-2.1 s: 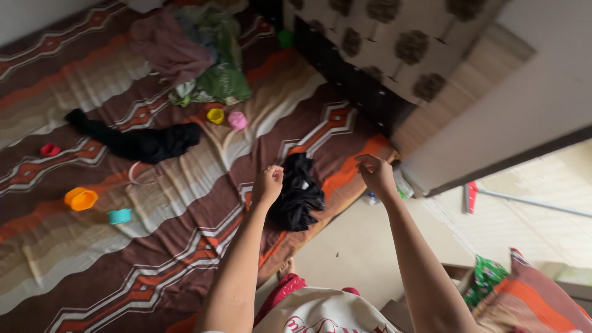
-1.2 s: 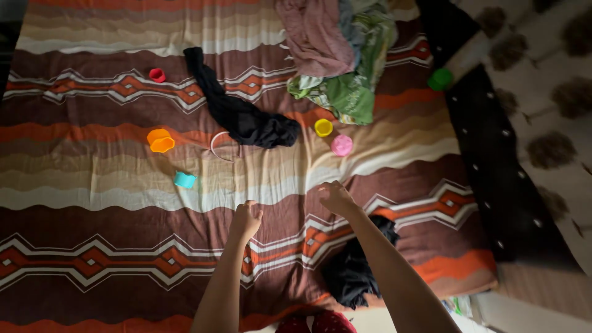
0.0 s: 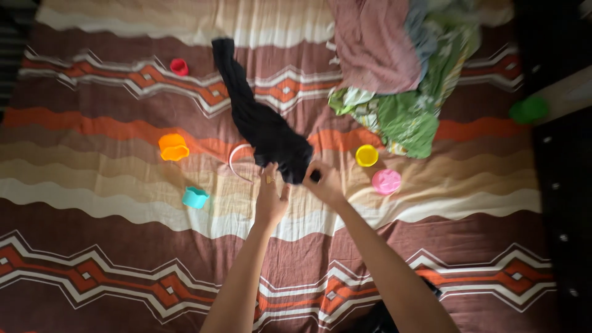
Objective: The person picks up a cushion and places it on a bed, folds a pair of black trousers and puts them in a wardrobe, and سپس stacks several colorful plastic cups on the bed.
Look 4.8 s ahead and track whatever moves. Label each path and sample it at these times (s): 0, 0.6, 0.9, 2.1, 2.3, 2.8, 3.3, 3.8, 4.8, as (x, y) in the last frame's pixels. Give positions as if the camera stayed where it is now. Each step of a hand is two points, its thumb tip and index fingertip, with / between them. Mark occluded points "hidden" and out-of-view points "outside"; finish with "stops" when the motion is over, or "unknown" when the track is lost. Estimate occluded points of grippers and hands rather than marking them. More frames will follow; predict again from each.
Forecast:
black trousers: (268, 134) (335, 246) (330, 300) outside outside outside (306, 262) (300, 282) outside
left hand: (288, 184)/(276, 163) (306, 278)/(287, 256) outside/(315, 299) unknown
right hand: (305, 177)/(308, 174) (389, 219)/(383, 197) (397, 320)/(420, 301) outside/(499, 307) outside/(475, 311) outside/(481, 303) outside (519, 292)/(505, 260) outside

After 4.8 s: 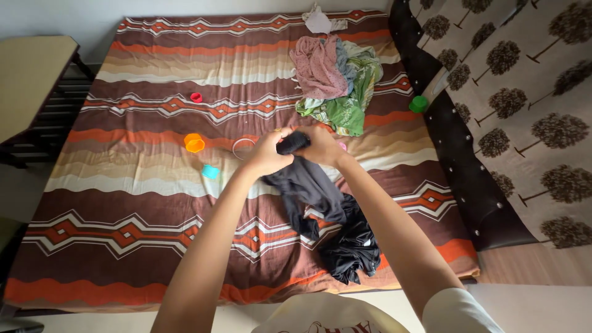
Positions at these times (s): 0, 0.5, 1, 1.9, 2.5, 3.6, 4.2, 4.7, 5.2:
black trousers: (305, 183) (297, 163) (330, 166) (371, 184) (369, 209) (261, 193) (250, 198) (292, 152) (282, 143)
left hand: (289, 155)/(291, 135) (260, 130)/(260, 142) (427, 229)/(420, 217) (433, 222)/(435, 223) (371, 207)/(357, 207) (214, 161)/(214, 159) (241, 137)/(233, 122) (237, 83)/(225, 80) (156, 84)/(179, 74)
right hand: (295, 152)/(291, 129) (348, 104)/(355, 90) (311, 147)/(306, 148) (320, 137)/(316, 138) (311, 144)/(306, 142) (353, 120)/(344, 114) (320, 133)/(310, 124) (304, 90)/(286, 69) (353, 26)/(336, 29)

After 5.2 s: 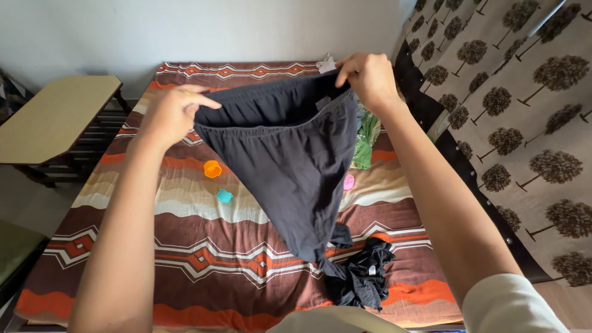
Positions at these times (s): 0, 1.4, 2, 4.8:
black trousers: (291, 166) (286, 145) (284, 163) (233, 107)
left hand: (194, 113)/(213, 106) (207, 109)/(193, 99) (199, 63)/(197, 67) (165, 26)/(138, 9)
right hand: (353, 76)/(339, 77) (345, 76)/(347, 67) (333, 64)/(327, 56) (301, 135)/(303, 130)

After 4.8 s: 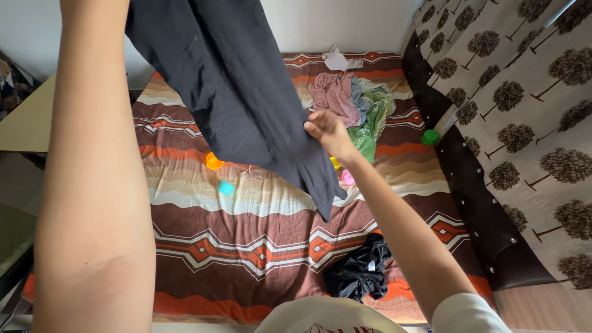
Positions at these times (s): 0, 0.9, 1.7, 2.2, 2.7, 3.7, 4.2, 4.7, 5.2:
black trousers: (236, 93) (281, 178) (293, 143) (304, 161) (306, 165) (318, 186) (268, 193) (267, 196) (286, 201)
left hand: (164, 4)/outside (257, 102)/(247, 134) (286, 103)/(286, 105) (288, 91)/(270, 90) (299, 119)/(290, 99) (293, 160)/(302, 151) (228, 193)/(237, 184) (226, 196)/(231, 187) (305, 250)/(312, 240)
right hand: (306, 124)/(308, 118) (305, 131)/(289, 132) (321, 116)/(318, 111) (328, 99)/(333, 88) (326, 123)/(330, 104) (313, 141)/(315, 139) (291, 228)/(291, 213) (296, 257)/(301, 251) (303, 240)/(305, 246)

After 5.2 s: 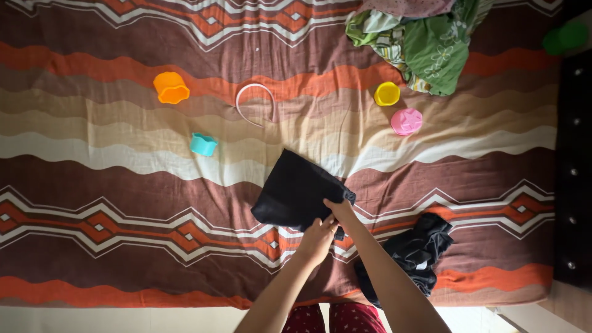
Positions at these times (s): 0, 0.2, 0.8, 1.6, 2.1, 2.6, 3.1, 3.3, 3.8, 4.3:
black trousers: (298, 192) (307, 200) (310, 215) stops
black T-shirt: (410, 256) (410, 256) (415, 270) (413, 283) outside outside (403, 313) (372, 324) outside outside
left hand: (328, 233)/(338, 218) (332, 243)/(346, 225) (355, 267)/(360, 250) (399, 268)/(386, 246) (429, 243)/(423, 222) (433, 303)/(368, 193) (316, 205)/(297, 197) (247, 190)/(245, 165) (388, 233)/(358, 209) outside
right hand: (323, 200)/(325, 203) (334, 206)/(338, 207) (409, 241)/(439, 228) (421, 246)/(416, 243) (479, 236)/(475, 220) (436, 241)/(419, 190) outside/(582, 132) (591, 187)/outside (513, 321)/(485, 281) (372, 152)/(355, 132)

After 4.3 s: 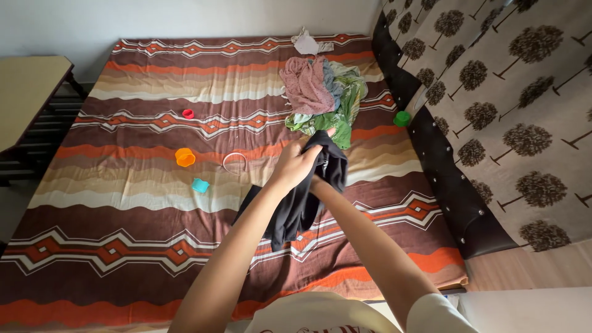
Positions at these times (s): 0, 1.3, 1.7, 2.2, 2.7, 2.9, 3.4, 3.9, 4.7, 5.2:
black T-shirt: (307, 190) (309, 151) (307, 161) (292, 158) (265, 190) (265, 183) (276, 194) (278, 231) (267, 191) (297, 197)
left hand: (317, 147)/(327, 131) (324, 199)/(323, 216) (296, 175)/(304, 175) (207, 164)/(216, 156) (212, 177)/(221, 171) (240, 179)/(247, 175) (210, 170)/(219, 163) (245, 196)/(251, 193) (174, 164)/(170, 156) (261, 174)/(238, 137)
right hand: (289, 166)/(283, 162) (272, 129)/(288, 128) (291, 137)/(300, 133) (328, 130)/(334, 128) (313, 147)/(318, 139) (276, 181)/(279, 172) (322, 179)/(324, 173) (311, 198)/(312, 191) (359, 137)/(358, 127) (310, 102)/(308, 96)

